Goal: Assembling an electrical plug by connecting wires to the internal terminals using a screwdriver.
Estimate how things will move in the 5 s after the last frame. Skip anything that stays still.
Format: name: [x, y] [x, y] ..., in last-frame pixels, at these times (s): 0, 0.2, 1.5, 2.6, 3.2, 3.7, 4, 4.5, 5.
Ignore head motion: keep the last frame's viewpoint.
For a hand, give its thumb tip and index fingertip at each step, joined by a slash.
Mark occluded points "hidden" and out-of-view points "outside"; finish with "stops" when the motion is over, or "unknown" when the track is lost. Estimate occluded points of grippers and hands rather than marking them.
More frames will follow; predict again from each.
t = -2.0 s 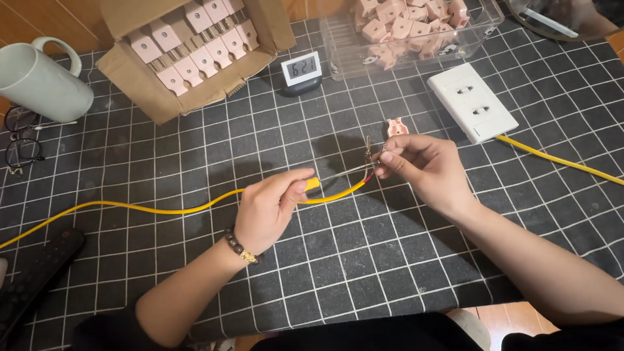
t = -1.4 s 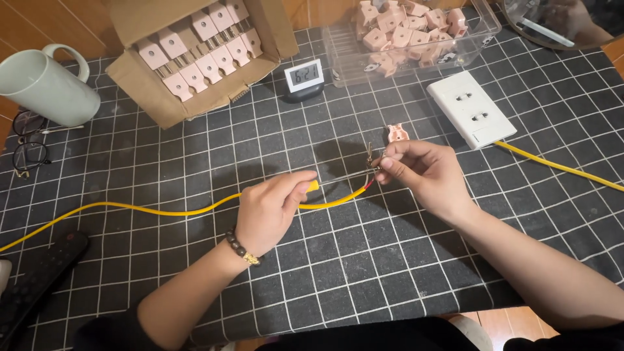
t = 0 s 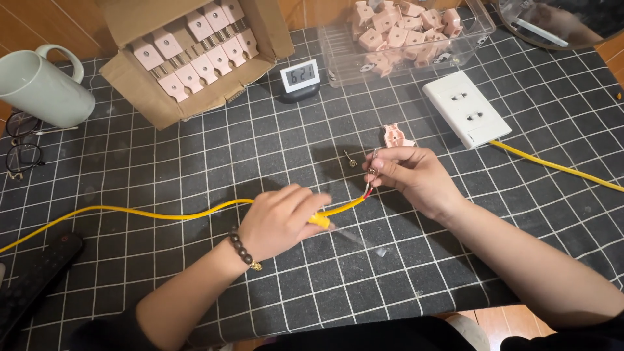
yellow-handled screwdriver: [326, 223] [314, 187] [313, 187] [290, 170] [329, 231] [324, 222] [316, 223] [327, 244] [326, 243]
yellow cable with stripped end: [166, 216] [166, 216] [169, 218] [160, 185] stops
metal plug prong: [375, 164] [375, 166] [378, 169] [363, 180] [343, 220] [342, 212] [339, 208] [348, 225] [347, 222]
pink plug base half: hidden hidden [408, 145] [408, 145] [402, 152] [377, 176] [361, 210] [349, 229] [350, 226]
left hand: [328, 224]/[330, 201] [311, 199]/[316, 180] [297, 186]/[308, 181] [284, 175]/[290, 150] [326, 217]/[333, 215] [325, 210]/[332, 209] [325, 208]/[333, 206] [330, 223]/[340, 223] [331, 221]/[341, 221]
right hand: [375, 162]/[367, 157] [377, 159]/[368, 153] [375, 166]/[374, 159] [365, 179]/[362, 177] [383, 183]/[377, 152] [385, 151]/[356, 164] [351, 219]/[338, 221] [343, 237]/[353, 248] [344, 235]/[344, 244]

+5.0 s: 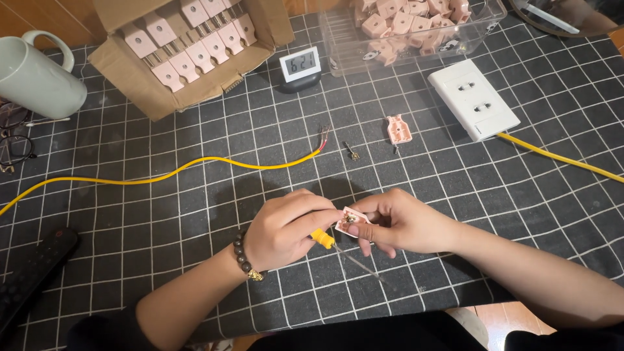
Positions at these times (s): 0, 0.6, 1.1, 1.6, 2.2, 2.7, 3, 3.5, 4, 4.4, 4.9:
yellow-handled screwdriver: [328, 241] [320, 191] [315, 179] [317, 190] [317, 189] [321, 185] [322, 184] [318, 186] [323, 188] [321, 187] [316, 180]
metal plug prong: [349, 218] [353, 179] [371, 153] [371, 154] [371, 153] [372, 153] [371, 153] [369, 157] [369, 158] [371, 156] [379, 140]
pink plug base half: [353, 223] [364, 187] [378, 162] [381, 162] [382, 161] [383, 161] [382, 161] [380, 165] [380, 165] [381, 163] [377, 154]
left hand: [333, 218]/[343, 218] [326, 206]/[314, 172] [314, 191]/[313, 170] [314, 194]/[318, 186] [314, 195]/[318, 190] [314, 196]/[323, 192] [313, 195]/[329, 191] [312, 193]/[319, 181] [324, 200]/[332, 188] [313, 196]/[330, 194] [312, 186]/[322, 170]
right hand: [346, 232]/[346, 241] [360, 194]/[353, 194] [372, 168]/[367, 156] [373, 169]/[370, 151] [375, 168]/[373, 151] [378, 168]/[376, 152] [376, 168]/[374, 155] [375, 171]/[373, 157] [376, 170]/[374, 156] [377, 170]/[374, 157] [381, 145]/[359, 147]

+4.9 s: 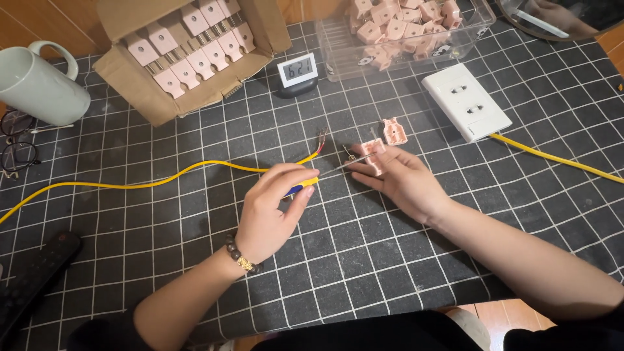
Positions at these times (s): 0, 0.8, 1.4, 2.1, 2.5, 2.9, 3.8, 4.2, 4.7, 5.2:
yellow-handled screwdriver: [314, 180] [296, 222] [316, 241] [295, 229] [303, 237] [301, 255] [308, 248] [291, 167] [315, 188] [313, 190]
metal plug prong: [350, 155] [328, 182] [328, 198] [324, 192] [331, 205] [340, 204] [337, 208] [364, 149] stops
metal plug prong: [374, 141] [362, 160] [372, 150] [358, 161] [347, 178] [343, 190] [343, 200] [375, 146] stops
pink plug base half: [372, 154] [368, 180] [372, 169] [362, 179] [356, 194] [355, 206] [353, 213] [374, 161] stops
left hand: [309, 186]/[319, 171] [314, 193]/[322, 168] [327, 213]/[333, 204] [318, 197]/[330, 187] [321, 211]/[329, 204] [321, 209]/[335, 205] [320, 203]/[328, 197] [298, 177]/[306, 172] [311, 196]/[314, 181] [307, 192]/[310, 189]
right hand: [377, 146]/[356, 148] [366, 167]/[350, 188] [374, 158]/[352, 174] [361, 169]/[349, 189] [352, 184]/[344, 206] [348, 192]/[343, 218] [345, 219]/[343, 227] [368, 160]/[361, 160] [369, 159]/[364, 153] [371, 161]/[368, 154]

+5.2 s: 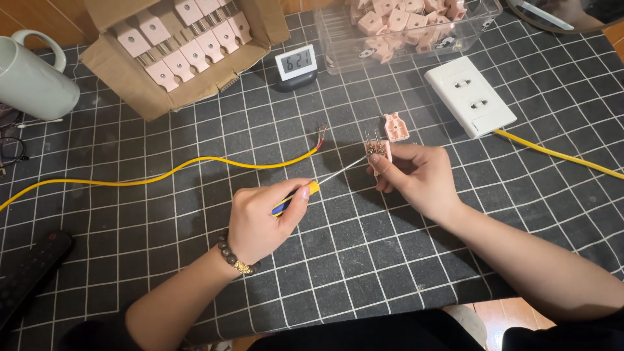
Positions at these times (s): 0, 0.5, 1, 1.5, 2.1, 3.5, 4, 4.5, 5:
yellow-handled screwdriver: [314, 187] [317, 189] [318, 180] [318, 183] [324, 184] [319, 179] [324, 177] [328, 174] [316, 175]
metal plug prong: [368, 142] [366, 144] [367, 145] [366, 148] [365, 149] [370, 139] [371, 141] [391, 117] [407, 105]
metal plug prong: [378, 140] [376, 142] [374, 143] [373, 145] [371, 148] [379, 138] [379, 139] [403, 114] [417, 102]
pink plug base half: [379, 155] [378, 156] [378, 156] [377, 158] [375, 160] [380, 153] [382, 156] [399, 127] [414, 114]
left hand: [308, 190]/[311, 186] [313, 198]/[314, 188] [309, 192]/[322, 183] [308, 193]/[315, 179] [318, 195]/[323, 180] [299, 182]/[313, 176] [307, 192]/[323, 178] [306, 185]/[324, 173] [300, 182]/[311, 170]
right hand: [373, 157]/[370, 150] [372, 160]/[371, 148] [373, 161]/[373, 147] [374, 163]/[374, 151] [373, 168]/[371, 155] [375, 156]/[374, 146] [378, 160]/[378, 148] [397, 128]/[391, 137] [409, 113]/[403, 118]

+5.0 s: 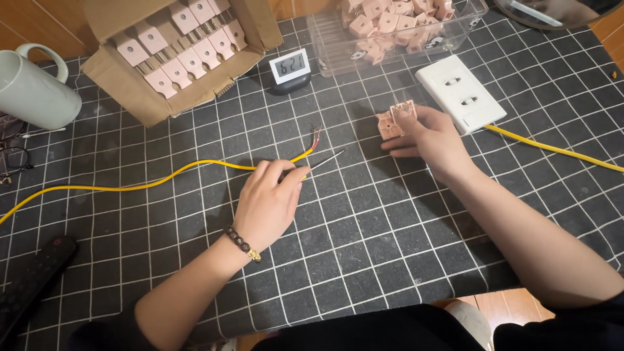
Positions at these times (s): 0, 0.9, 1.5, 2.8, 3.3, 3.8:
metal plug prong: [397, 105] [346, 166] [350, 156] hidden hidden hidden
metal plug prong: [407, 102] [353, 159] [359, 151] hidden hidden hidden
pink plug base half: [405, 114] [361, 171] [363, 165] [345, 193] [349, 196] [365, 165]
pink plug cover half: [388, 126] [342, 193] [329, 200] [336, 197] [344, 197] [364, 167]
left hand: [296, 183]/[306, 171] [328, 211]/[345, 199] [329, 215]/[333, 196] [332, 213]/[335, 181] [340, 219]/[341, 184] [312, 193]/[313, 175]
right hand: [399, 113]/[394, 118] [350, 171]/[344, 184] [358, 161]/[345, 169] [342, 185]/[323, 184] [336, 207]/[326, 195] [366, 176]/[373, 145]

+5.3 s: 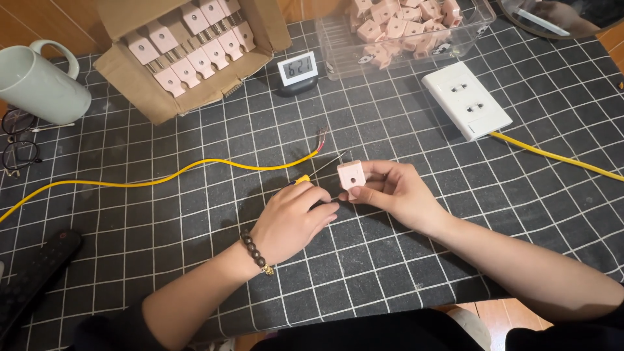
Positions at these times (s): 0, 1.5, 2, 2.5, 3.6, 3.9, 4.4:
pink plug base half: [352, 173] [339, 196] [339, 197] [371, 147] [374, 142] [378, 147] [373, 151]
pink plug cover half: [351, 177] [338, 202] [338, 202] [371, 150] [372, 148] [370, 151] [366, 154]
small dark screw: [334, 199] [338, 206] [339, 207] [371, 152] [372, 152] [369, 155] [365, 158]
left hand: [332, 214]/[332, 209] [338, 209]/[333, 167] [335, 208]/[330, 166] [297, 182]/[302, 157] [307, 195]/[309, 188] [298, 186]/[304, 186] [314, 193]/[324, 187]
right hand: [348, 192]/[342, 171] [337, 222]/[339, 206] [337, 225]/[338, 208] [367, 161]/[366, 158] [365, 164]/[370, 153] [367, 167]/[381, 153] [361, 168]/[374, 158]

